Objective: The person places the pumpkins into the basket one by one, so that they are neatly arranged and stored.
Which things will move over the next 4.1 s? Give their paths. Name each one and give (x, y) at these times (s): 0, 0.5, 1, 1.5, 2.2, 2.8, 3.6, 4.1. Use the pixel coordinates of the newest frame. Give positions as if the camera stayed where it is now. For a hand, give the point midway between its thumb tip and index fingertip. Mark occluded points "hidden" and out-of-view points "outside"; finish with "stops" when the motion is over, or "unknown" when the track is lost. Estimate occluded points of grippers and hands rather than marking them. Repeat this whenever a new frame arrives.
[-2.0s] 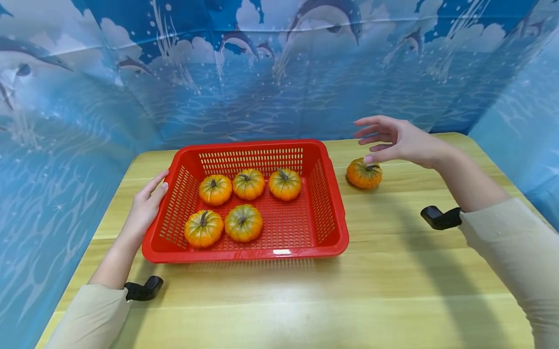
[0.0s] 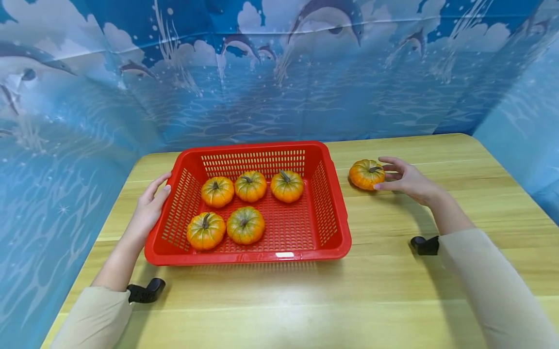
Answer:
small orange pumpkin: (367, 174) (367, 174) (367, 174) (366, 173) (365, 172) (360, 164) (330, 157) (302, 159)
right hand: (386, 172) (380, 171) (377, 171) (375, 171) (376, 168) (371, 162) (341, 154) (312, 156)

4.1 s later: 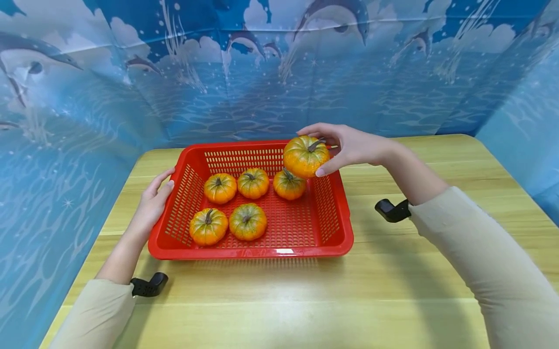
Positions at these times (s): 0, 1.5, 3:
small orange pumpkin: (306, 157) (291, 210) hidden
right hand: (316, 154) (298, 207) unknown

